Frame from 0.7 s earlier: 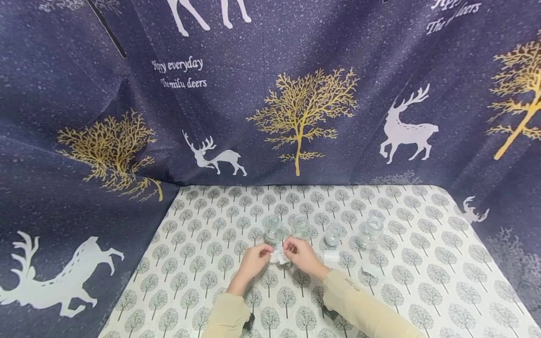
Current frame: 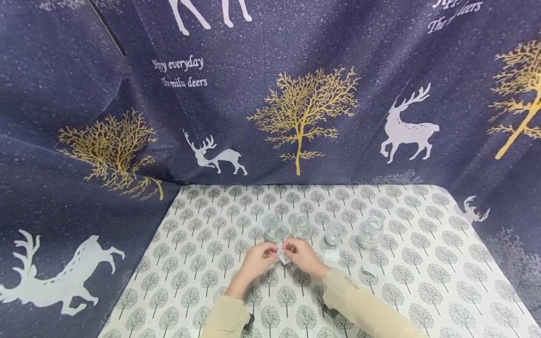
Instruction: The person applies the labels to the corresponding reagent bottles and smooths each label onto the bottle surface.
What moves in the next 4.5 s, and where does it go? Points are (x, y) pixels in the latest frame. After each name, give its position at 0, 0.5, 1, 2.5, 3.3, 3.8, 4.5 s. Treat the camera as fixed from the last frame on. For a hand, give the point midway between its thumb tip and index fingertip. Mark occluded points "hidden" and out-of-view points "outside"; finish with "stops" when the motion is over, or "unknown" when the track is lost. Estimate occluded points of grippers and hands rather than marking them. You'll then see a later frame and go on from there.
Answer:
small white label: (280, 253) (278, 250) (275, 244) (274, 237) (274, 240) (271, 239) (270, 240)
left hand: (277, 252) (275, 253) (269, 244) (268, 238) (268, 229) (266, 233) (264, 233)
right hand: (282, 253) (280, 252) (279, 243) (279, 238) (277, 233) stops

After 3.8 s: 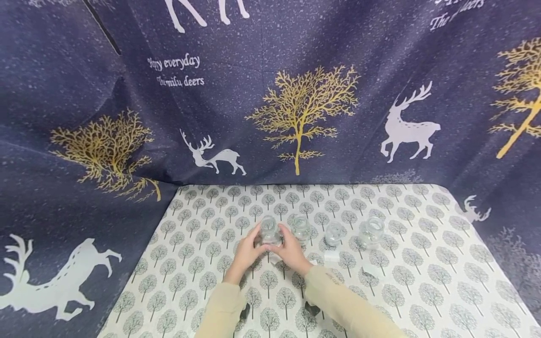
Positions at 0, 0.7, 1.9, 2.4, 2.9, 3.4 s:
right hand: (271, 235) (273, 234) (274, 237) (275, 236) (276, 236) (284, 251)

